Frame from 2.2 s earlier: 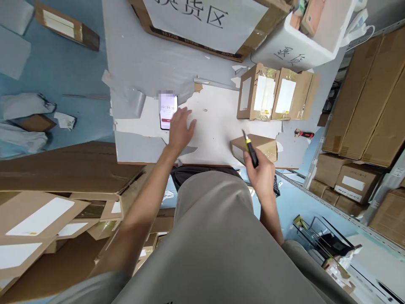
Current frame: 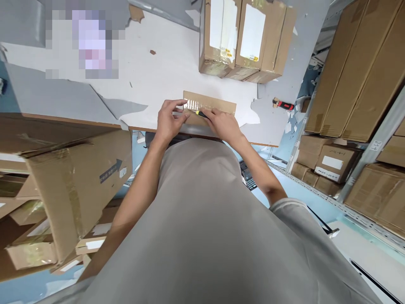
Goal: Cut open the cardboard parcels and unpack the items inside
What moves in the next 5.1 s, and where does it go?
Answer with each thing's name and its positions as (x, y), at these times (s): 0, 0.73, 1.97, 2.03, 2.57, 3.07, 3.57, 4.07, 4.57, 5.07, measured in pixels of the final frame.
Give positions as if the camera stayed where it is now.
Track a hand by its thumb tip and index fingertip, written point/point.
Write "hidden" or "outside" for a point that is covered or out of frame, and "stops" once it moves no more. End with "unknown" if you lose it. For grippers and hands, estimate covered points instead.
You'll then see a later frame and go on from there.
taped cardboard parcel with white labels: (208, 110) (205, 110) (211, 111) (210, 111) (212, 112) (203, 106) (220, 105) (228, 112) (229, 109) (230, 113)
black and yellow utility knife: (204, 115) (198, 111) (223, 117) (223, 119) (235, 127) (237, 123) (243, 107) (243, 109) (217, 120) (217, 129)
left hand: (191, 114)/(186, 102) (190, 113)/(186, 102) (208, 107)/(196, 89) (208, 107)/(195, 89) (210, 110)/(197, 89) (193, 99)/(181, 78) (192, 102)/(184, 85) (212, 101)/(209, 97) (216, 101)/(208, 98) (213, 105)/(208, 102)
right hand: (205, 118)/(201, 109) (201, 112)/(198, 109) (228, 120)/(220, 116) (230, 122)/(221, 118) (244, 132)/(234, 127) (236, 117)/(231, 120) (241, 108)/(234, 104) (234, 117)/(238, 101) (218, 123)/(214, 116) (223, 136)/(217, 132)

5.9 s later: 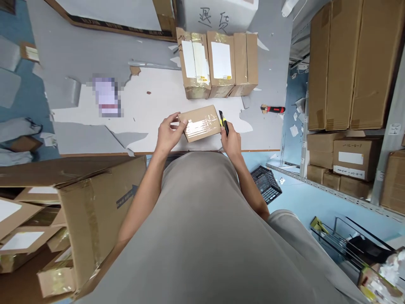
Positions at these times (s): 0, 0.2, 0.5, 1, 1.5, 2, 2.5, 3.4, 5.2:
black and yellow utility knife: (225, 124) (222, 125) (221, 125) (222, 125) (218, 129) (218, 122) (221, 135) (219, 141) (229, 133)
left hand: (186, 121)/(182, 113) (183, 131)/(177, 111) (185, 136)/(179, 112) (189, 124)/(178, 113) (187, 125)/(178, 115) (188, 124)/(178, 115) (191, 125)/(182, 116) (187, 125)/(180, 116) (176, 126)/(175, 125)
right hand: (223, 126)/(221, 122) (219, 125)/(218, 123) (219, 126)/(218, 123) (219, 127)/(218, 123) (217, 131)/(215, 126) (218, 127)/(217, 124) (223, 141)/(220, 141) (219, 145)/(219, 142) (225, 127)/(224, 129)

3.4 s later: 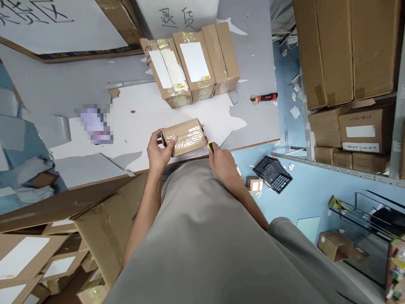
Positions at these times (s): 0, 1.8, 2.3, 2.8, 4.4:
black and yellow utility knife: (211, 147) (186, 152) (196, 154) (199, 162) (214, 138)
left hand: (175, 137)/(166, 130) (165, 139)/(165, 139) unknown
right hand: (211, 151)/(211, 147) (214, 131)/(215, 131) (211, 132)/(213, 136) (201, 134)/(209, 140) (212, 121)/(217, 125)

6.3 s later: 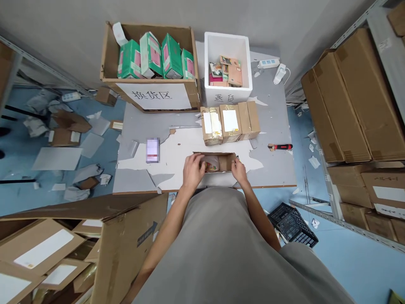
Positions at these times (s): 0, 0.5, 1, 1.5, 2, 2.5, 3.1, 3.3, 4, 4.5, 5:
taped cardboard parcel with white labels: (215, 163) (224, 160) (212, 166) (211, 167) (210, 168) (210, 169) (210, 167) (207, 176) stops
small pink product box with colorful print: (211, 166) (211, 166) (211, 166) (212, 168) (213, 169) (214, 170) (208, 166) (203, 168) (212, 144) (225, 129) (225, 131)
left hand: (202, 163)/(204, 156) (204, 161)/(204, 146) (198, 164)/(192, 155) (210, 171)/(209, 170) (215, 172)/(211, 173) (215, 168)/(211, 167) (201, 166)/(202, 166) (198, 160)/(197, 160) (201, 128)/(201, 131) (211, 133)/(213, 135) (222, 140)/(215, 140)
right hand: (233, 161)/(230, 163) (244, 159)/(246, 164) (233, 165)/(230, 167) (230, 164)/(227, 166) (229, 166)/(227, 168) (230, 166)/(228, 167) (228, 164)/(227, 164) (227, 159)/(226, 155) (220, 166)/(213, 155) (233, 140)/(231, 137) (218, 153)/(223, 139)

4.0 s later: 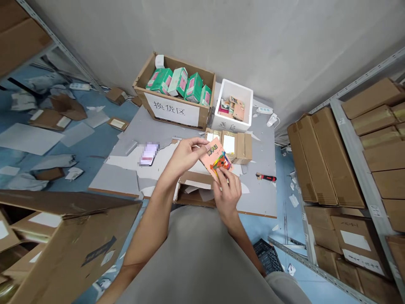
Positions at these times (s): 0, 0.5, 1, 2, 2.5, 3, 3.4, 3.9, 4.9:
taped cardboard parcel with white labels: (196, 189) (196, 189) (196, 189) (196, 189) (196, 189) (196, 189) (196, 189) (203, 180) (208, 213)
small pink product box with colorful print: (216, 159) (226, 150) (224, 152) (221, 156) (226, 159) (216, 159) (227, 109) stops
left hand: (214, 143)/(210, 147) (220, 149)/(218, 152) (224, 157)/(218, 156) (216, 158)/(211, 157) (218, 158)/(211, 157) (217, 156)/(214, 151) (188, 130)/(187, 120) (184, 186)/(187, 181) (185, 210)/(195, 198)
right hand: (218, 178)/(214, 168) (233, 159)/(231, 157) (217, 168)/(223, 158) (232, 162)/(228, 157) (230, 162)/(228, 159) (226, 158)/(224, 156) (235, 155)/(234, 153) (214, 191)/(215, 183) (195, 241)/(209, 240)

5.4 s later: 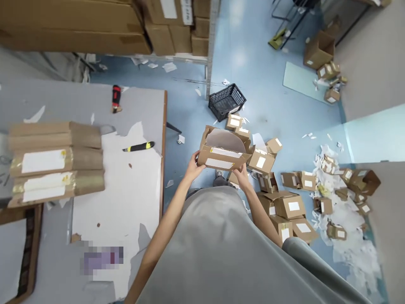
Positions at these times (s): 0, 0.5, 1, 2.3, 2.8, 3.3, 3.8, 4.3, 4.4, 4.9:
taped cardboard parcel with white labels: (223, 150) (295, 128) (270, 148) hidden hidden hidden hidden hidden hidden hidden
plain taped cardboard parcel: (51, 135) (51, 135) (51, 135) (59, 132) (69, 132) (98, 113) (138, 184) (145, 182) (146, 182) (141, 182)
left hand: (206, 165)/(201, 151) (268, 142)/(271, 133) (229, 148)/(226, 149) (71, 198)/(76, 194) (84, 178)/(94, 178) (80, 188)/(94, 190) (121, 206)/(117, 203) (140, 205)/(127, 209) (139, 204)/(126, 206) (136, 203)/(128, 204)
right hand: (233, 169)/(237, 160) (290, 152)/(292, 151) (247, 147)/(246, 147) (69, 150)/(61, 136) (70, 143)/(61, 128) (97, 121)/(83, 102) (139, 168)/(118, 175) (140, 175)/(124, 163) (139, 176)/(127, 164) (135, 174)/(126, 167)

